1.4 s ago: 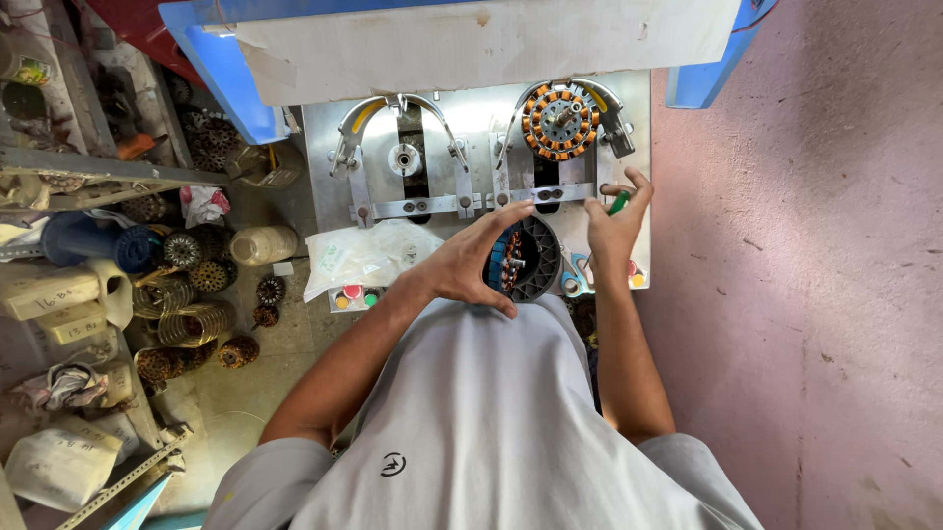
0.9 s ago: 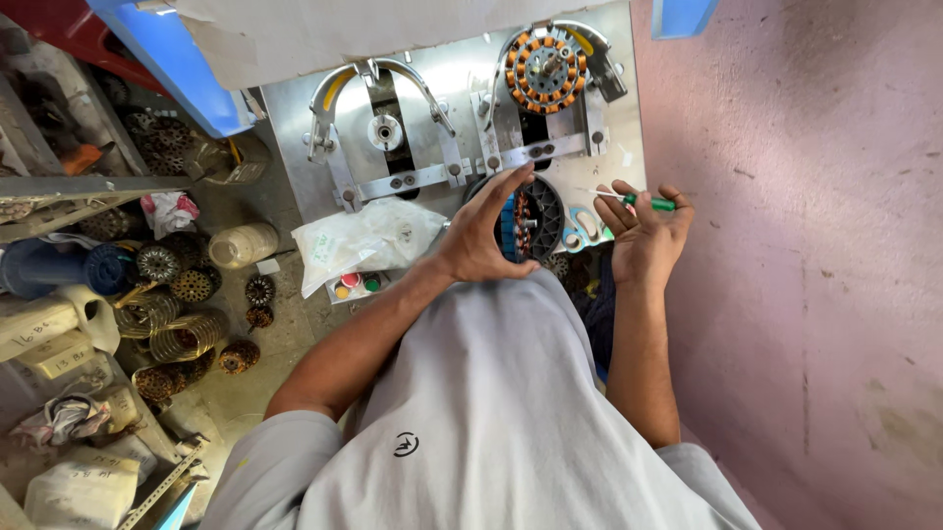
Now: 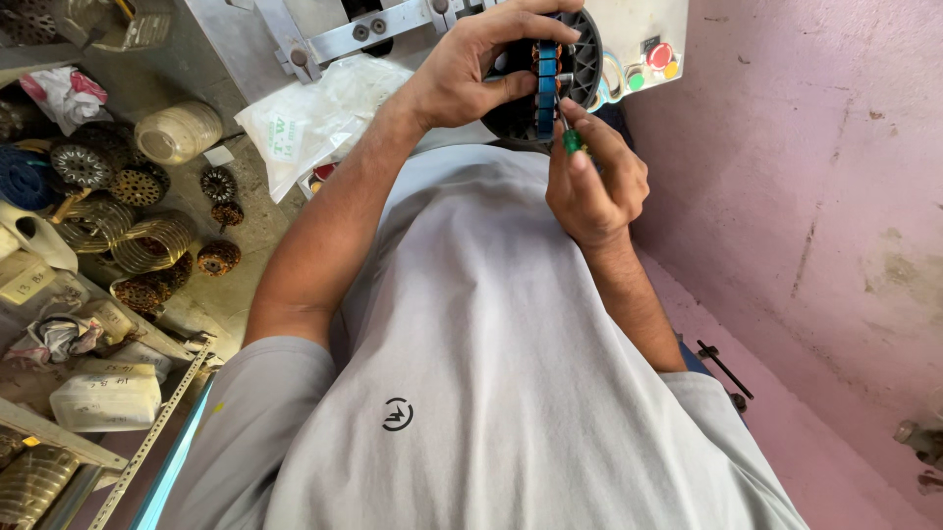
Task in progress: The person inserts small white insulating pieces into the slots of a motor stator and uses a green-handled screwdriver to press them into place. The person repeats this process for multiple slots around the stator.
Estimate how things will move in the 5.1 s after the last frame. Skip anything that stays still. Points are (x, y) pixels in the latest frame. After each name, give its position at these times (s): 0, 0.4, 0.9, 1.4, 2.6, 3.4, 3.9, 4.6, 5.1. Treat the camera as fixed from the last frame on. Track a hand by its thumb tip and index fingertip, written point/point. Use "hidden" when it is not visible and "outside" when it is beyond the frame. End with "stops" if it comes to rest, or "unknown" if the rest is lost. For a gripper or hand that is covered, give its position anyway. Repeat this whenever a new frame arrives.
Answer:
blue-edged motor stator with shaft: (547, 85) (549, 93) (546, 85) (547, 93) (530, 38) stops
green-handled screwdriver: (569, 135) (624, 129) (601, 78) (646, 66) (558, 73) (605, 98) (611, 126) (619, 166) (621, 156)
small white insulating piece: hidden hidden hidden hidden hidden hidden (542, 123) (574, 159) (574, 134)
left hand: (539, 88)/(565, 39) (543, 92)/(558, 50) (536, 88)/(554, 49) (539, 82)/(560, 45) (362, 103)/(353, 97) (351, 90)/(348, 81) (522, 129)/(523, 88) (558, 148)/(566, 142) (569, 140)/(567, 121)
right hand: (563, 122)/(583, 144) (594, 116)/(651, 138) (585, 78)/(625, 78) (603, 56)/(683, 35) (545, 21)/(548, 15) (602, 41)/(602, 15) (557, 131)/(568, 102) (592, 148)/(601, 142) (586, 132)/(597, 120)

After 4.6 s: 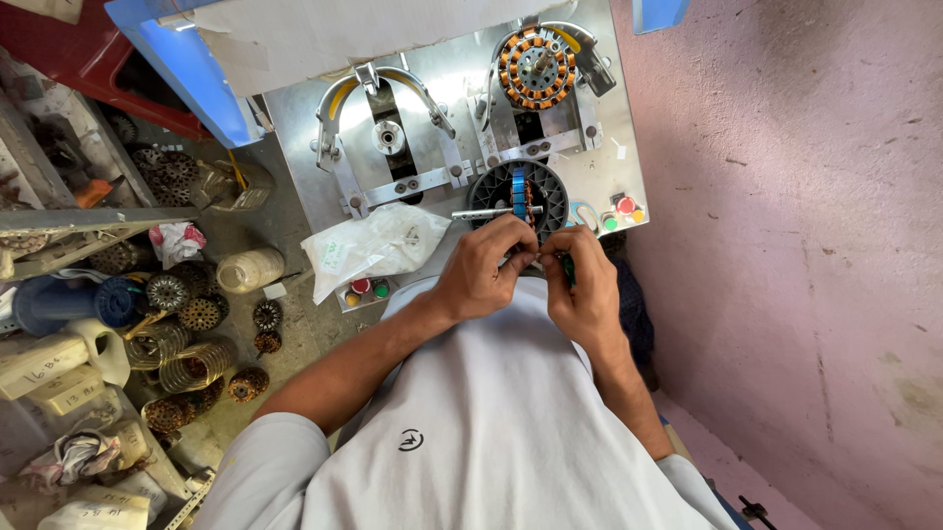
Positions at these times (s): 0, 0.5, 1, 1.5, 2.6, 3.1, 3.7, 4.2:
blue-edged motor stator with shaft: (520, 199) (520, 199) (520, 199) (527, 236) (545, 256) stops
small white insulating piece: (536, 261) (538, 247) (536, 250) (541, 232) stops
left hand: (525, 254)/(528, 247) (533, 250)/(530, 237) (531, 248)/(530, 240) (512, 228)/(529, 189) (529, 241)/(537, 212) (530, 240)/(537, 213) (527, 228)/(538, 212) (529, 230)/(540, 214)

